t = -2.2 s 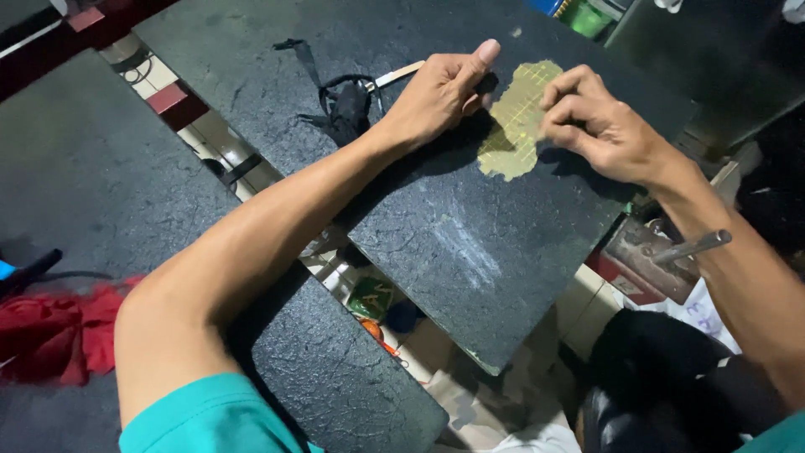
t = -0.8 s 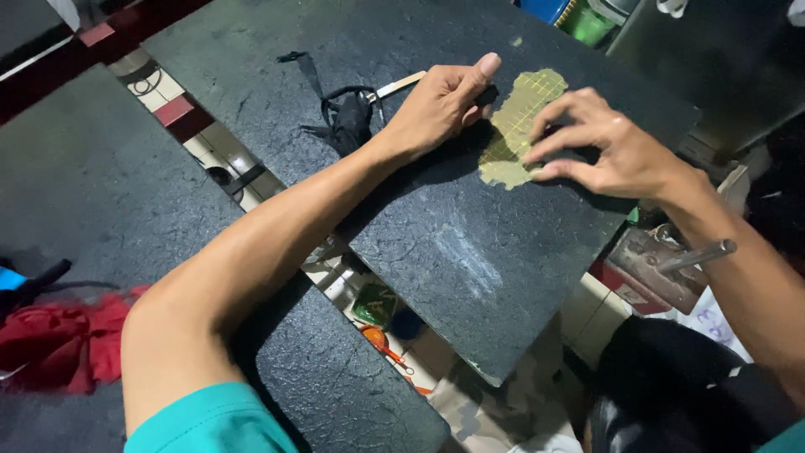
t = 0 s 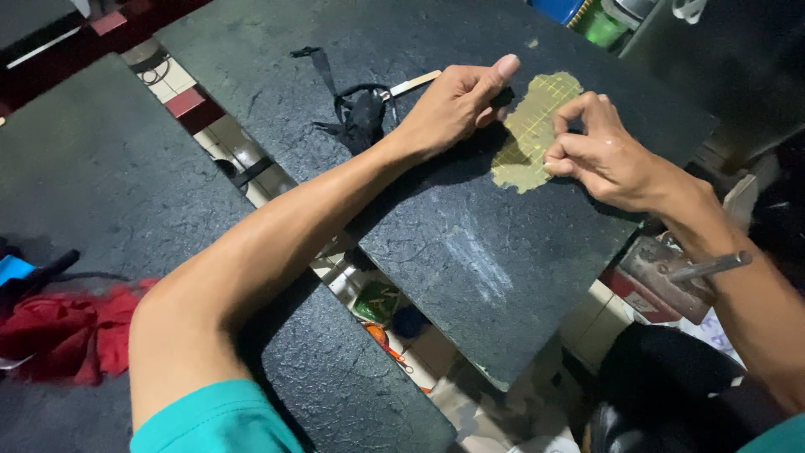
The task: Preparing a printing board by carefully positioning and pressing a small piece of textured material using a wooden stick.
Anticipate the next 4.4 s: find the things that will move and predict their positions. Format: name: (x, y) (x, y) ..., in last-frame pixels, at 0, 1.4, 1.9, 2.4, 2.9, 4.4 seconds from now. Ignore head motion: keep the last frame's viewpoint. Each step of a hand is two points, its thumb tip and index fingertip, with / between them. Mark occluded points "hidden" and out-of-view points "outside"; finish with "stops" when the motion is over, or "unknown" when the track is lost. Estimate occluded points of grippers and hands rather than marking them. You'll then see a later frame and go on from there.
small black sticky wad: (502, 97) (506, 99) (508, 99) (507, 101) (516, 99) (549, 138)
left hand: (512, 61)/(478, 115) (516, 64)/(483, 121) (518, 63)/(489, 123) (518, 63)/(481, 118) (523, 74)/(498, 115) (557, 161)/(562, 134)
right hand: (556, 156)/(565, 170) (601, 150)/(595, 174) (552, 179)/(549, 174) (584, 157)/(577, 179) (583, 129)/(596, 140) (541, 120)/(557, 156)

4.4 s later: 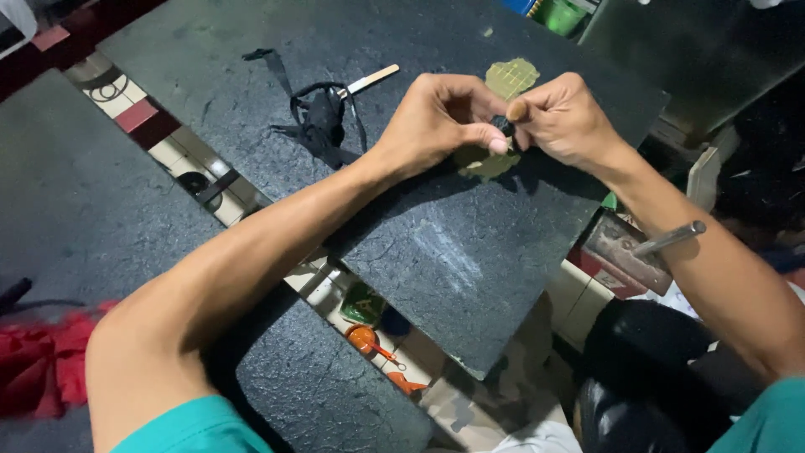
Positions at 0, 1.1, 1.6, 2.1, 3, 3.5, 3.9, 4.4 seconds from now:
small black sticky wad: (502, 126) (511, 115) (483, 97) (482, 91) (477, 74) (476, 79) (483, 79) (484, 84)
left hand: (511, 148)/(515, 120) (514, 127)/(529, 93) (490, 71)/(478, 115) (484, 96)/(504, 70) (469, 49)/(481, 90) (468, 51)/(476, 96) (476, 54)/(482, 98) (481, 57)/(488, 98)
right hand: (498, 109)/(517, 143) (586, 41)/(552, 108) (546, 81)/(546, 95) (508, 130)/(511, 132) (514, 129)/(517, 134) (525, 119)/(526, 138) (514, 135)/(517, 135) (519, 122)/(527, 137)

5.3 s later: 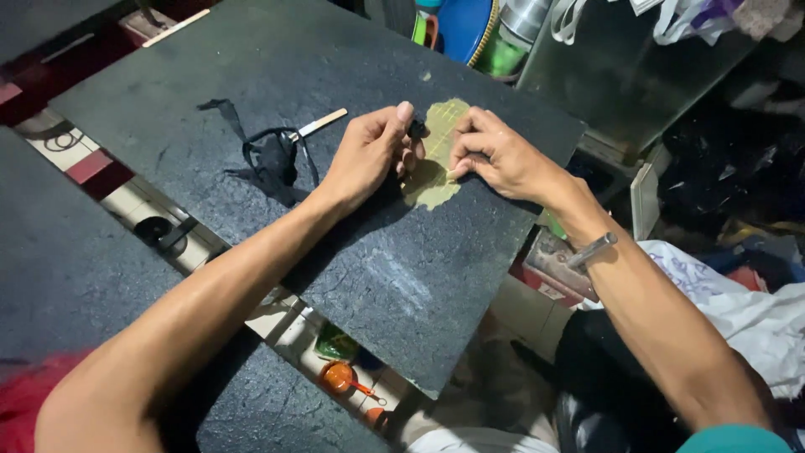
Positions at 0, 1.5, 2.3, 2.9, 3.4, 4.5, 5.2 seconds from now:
small black sticky wad: (416, 130) (413, 129) (414, 130) (414, 131) (419, 133) (430, 140) (433, 150)
left hand: (412, 101)/(416, 140) (411, 101)/(413, 140) (414, 100)/(416, 141) (410, 103)/(415, 141) (416, 106)/(424, 141) (434, 127)/(436, 149) (440, 160)/(446, 132)
right hand: (448, 168)/(453, 169) (453, 165)/(465, 174) (457, 172)/(456, 169) (456, 162)/(465, 171) (451, 173)/(452, 171) (472, 136)/(475, 146) (466, 135)/(471, 157)

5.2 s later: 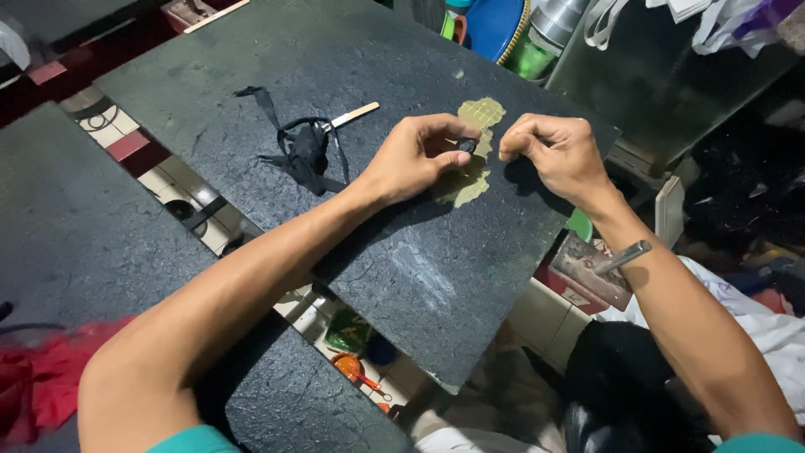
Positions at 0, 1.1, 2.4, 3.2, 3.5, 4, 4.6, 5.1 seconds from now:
small black sticky wad: (467, 146) (475, 160) (454, 130) (463, 138) (463, 139) (464, 140) (465, 138) (457, 133)
left hand: (472, 157)/(481, 129) (488, 183)/(489, 149) (457, 106)/(458, 139) (468, 119)/(455, 154) (468, 119)/(464, 149) (469, 119)/(462, 151) (469, 124)/(470, 140) (463, 140)/(467, 122)
right hand: (501, 133)/(505, 155) (475, 145)/(490, 180) (504, 132)/(494, 128) (507, 128)/(497, 138) (504, 125)/(501, 134) (492, 134)/(492, 138) (502, 117)/(503, 129) (515, 94)/(509, 124)

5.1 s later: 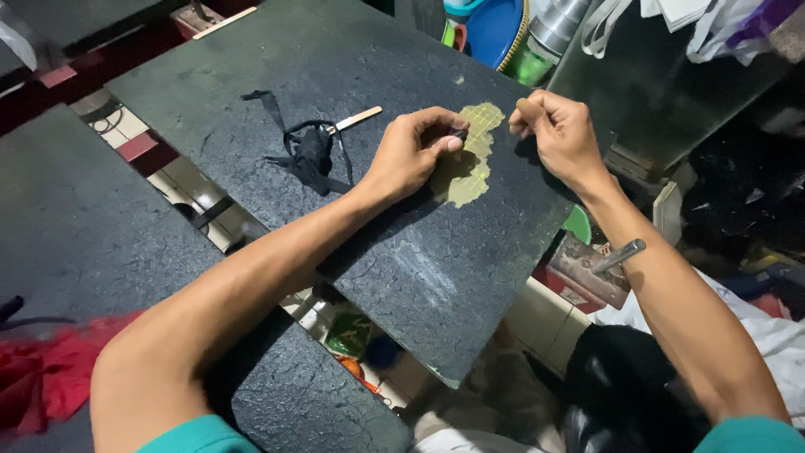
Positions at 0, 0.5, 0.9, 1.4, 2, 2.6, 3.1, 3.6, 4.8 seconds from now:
small black sticky wad: (458, 135) (459, 137) (473, 154) (469, 151) (449, 129) (451, 131) (460, 133) stops
left hand: (464, 141)/(468, 124) (469, 144)/(474, 122) (491, 169)/(483, 146) (491, 179)/(483, 148) (454, 110)/(468, 130) (449, 120)/(463, 114) (462, 126)/(469, 117) (464, 130)/(470, 122) (460, 124)/(468, 119)
right hand: (514, 98)/(508, 126) (515, 97)/(530, 144) (473, 128)/(495, 164) (471, 138)/(498, 163) (498, 117)/(506, 146) (513, 195)/(490, 195) (456, 203)/(451, 198) (454, 198)/(462, 211) (470, 202)/(462, 207)

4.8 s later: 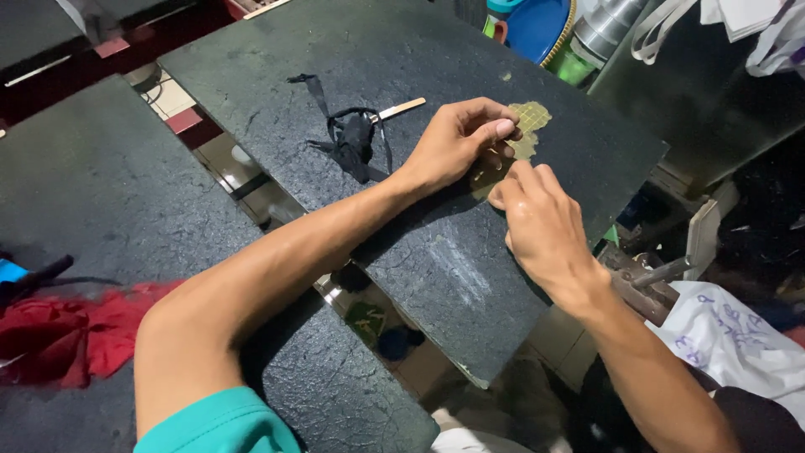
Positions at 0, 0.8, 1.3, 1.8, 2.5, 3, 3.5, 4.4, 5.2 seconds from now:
small black sticky wad: (511, 132) (510, 131) (510, 132) (509, 132) (509, 134) (510, 132) (509, 134) (524, 156) (524, 158)
left hand: (511, 122)/(518, 117) (511, 123)/(519, 117) (511, 123)/(519, 117) (511, 123)/(519, 119) (511, 123)/(519, 118) (511, 123)/(519, 118) (513, 116)/(523, 126) (535, 175)/(534, 139) (537, 177)/(540, 149)
right hand: (512, 203)/(502, 207) (491, 198)/(494, 198) (495, 193)/(504, 210) (498, 190)/(503, 203) (489, 196)/(501, 208) (509, 175)/(500, 199) (528, 160)/(534, 172) (545, 124)/(534, 181) (542, 127)/(531, 181)

